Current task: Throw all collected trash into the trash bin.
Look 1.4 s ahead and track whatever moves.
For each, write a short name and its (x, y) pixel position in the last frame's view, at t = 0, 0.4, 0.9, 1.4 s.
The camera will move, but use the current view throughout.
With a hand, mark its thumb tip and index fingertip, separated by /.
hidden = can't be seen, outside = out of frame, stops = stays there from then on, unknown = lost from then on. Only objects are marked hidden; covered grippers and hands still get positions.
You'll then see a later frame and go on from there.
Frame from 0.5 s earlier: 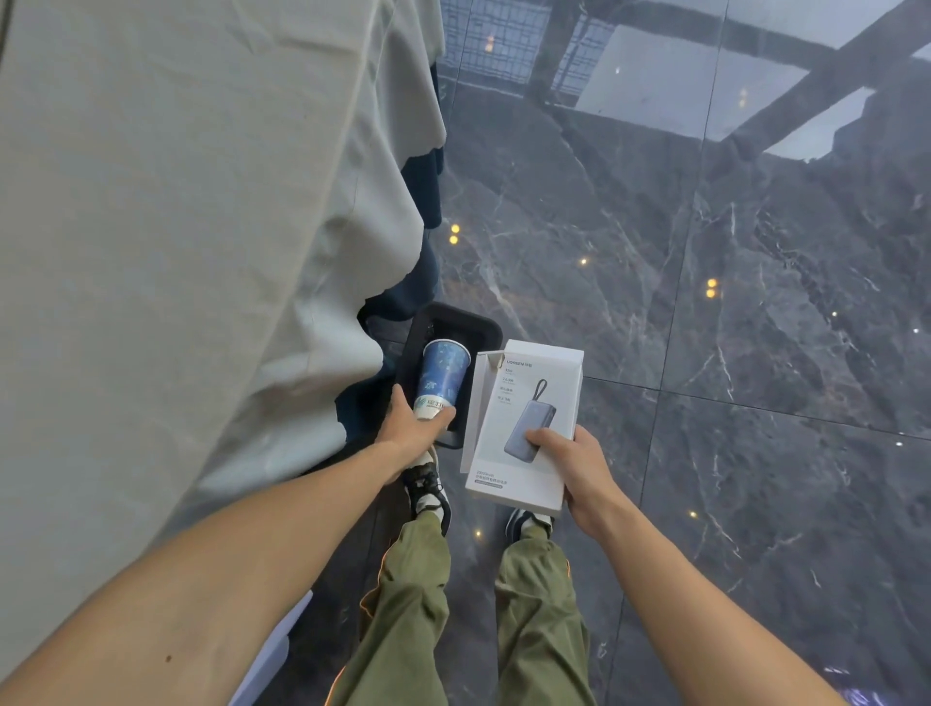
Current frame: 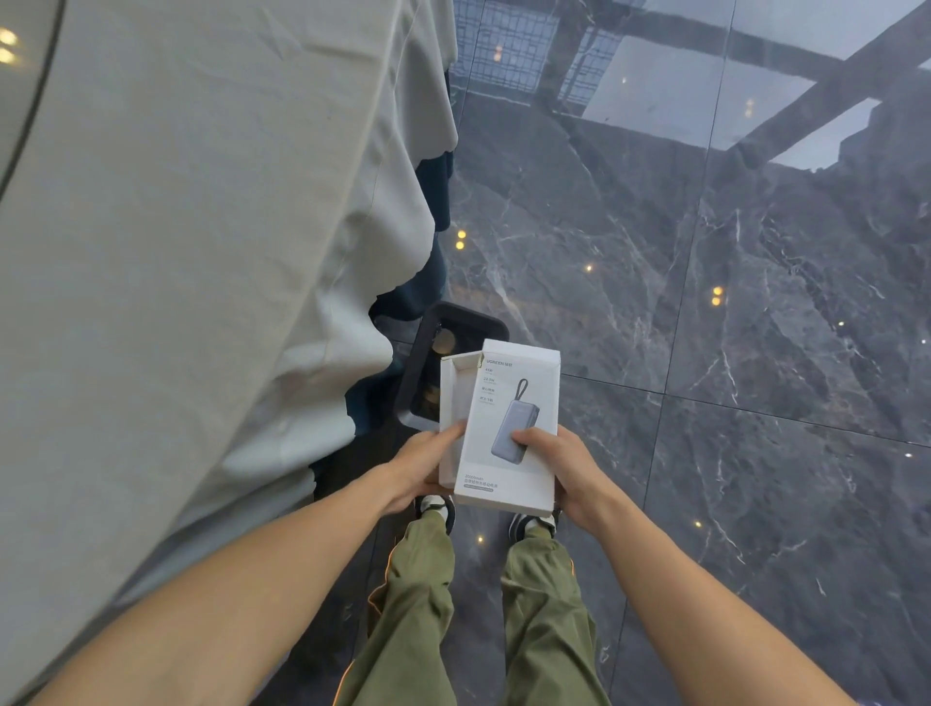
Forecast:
white power bank box: (511, 425) (485, 434) (445, 362) (445, 362)
white inner packaging tray: (458, 412) (399, 436) (395, 419) (446, 425)
left hand: (472, 422)/(470, 441) (390, 443)/(379, 455) (371, 428)/(375, 433) (419, 428)/(420, 436)
right hand: (518, 440)/(512, 431) (486, 435)/(510, 425) (454, 421)/(466, 432) (471, 439)/(477, 443)

